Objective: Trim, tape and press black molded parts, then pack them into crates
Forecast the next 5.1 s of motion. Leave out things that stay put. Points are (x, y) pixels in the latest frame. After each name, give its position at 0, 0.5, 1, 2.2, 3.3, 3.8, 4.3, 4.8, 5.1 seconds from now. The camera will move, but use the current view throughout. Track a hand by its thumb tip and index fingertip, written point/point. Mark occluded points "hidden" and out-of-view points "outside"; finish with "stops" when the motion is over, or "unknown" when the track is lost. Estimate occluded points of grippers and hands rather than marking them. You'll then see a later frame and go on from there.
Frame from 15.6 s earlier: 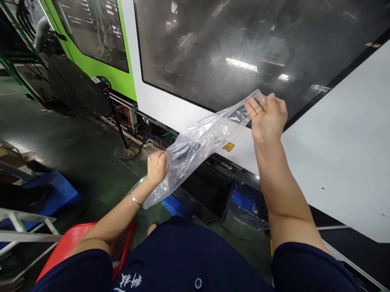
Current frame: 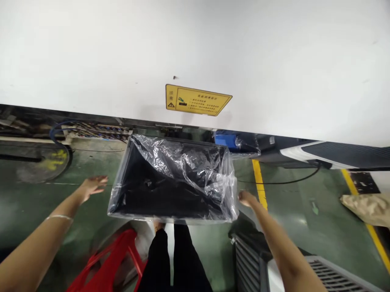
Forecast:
clear plastic liner bag: (175, 178) (181, 180) (183, 182) (184, 159) (180, 161) (180, 169) (121, 219) (153, 208) (180, 187)
black plastic crate: (174, 180) (174, 180) (174, 180) (172, 164) (178, 163) (180, 170) (124, 223) (133, 225) (173, 181)
blue plastic sheet: hidden hidden hidden (160, 199) (161, 199) (129, 233) outside (163, 168) (168, 176)
left hand: (111, 172)/(109, 177) (126, 130)/(125, 131) (158, 165)/(159, 159) (153, 205)/(154, 202) (152, 205)/(154, 204) unknown
right hand: (234, 183)/(235, 185) (227, 138)/(228, 140) (239, 152)/(240, 150) (185, 198)/(191, 194) (183, 199)/(190, 195) (180, 207)/(184, 202) outside/(90, 291) (207, 195)/(213, 180) (183, 155)/(185, 151)

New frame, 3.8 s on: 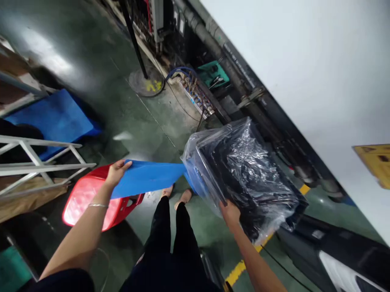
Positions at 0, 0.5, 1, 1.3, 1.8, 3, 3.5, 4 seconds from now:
clear plastic liner bag: (243, 177) (254, 186) (235, 190) (229, 188) stops
black plastic crate: (247, 178) (255, 191) (251, 195) (252, 185) stops
blue plastic sheet: (185, 181) (149, 196) (329, 190) (252, 178) (232, 174) (219, 169) (227, 171) hidden
right hand: (223, 201)/(225, 200) (197, 208)/(192, 201) outside/(386, 245) (278, 176)/(276, 174) (237, 185)/(247, 171) (214, 197)/(222, 183) (232, 185)/(239, 178) unknown

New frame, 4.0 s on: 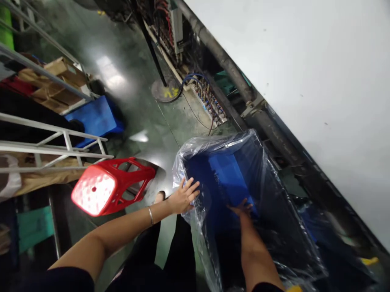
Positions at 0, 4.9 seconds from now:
clear plastic liner bag: (244, 215) outside
black plastic crate: (247, 219) outside
left hand: (193, 209)/(199, 193) (207, 267)/(217, 274)

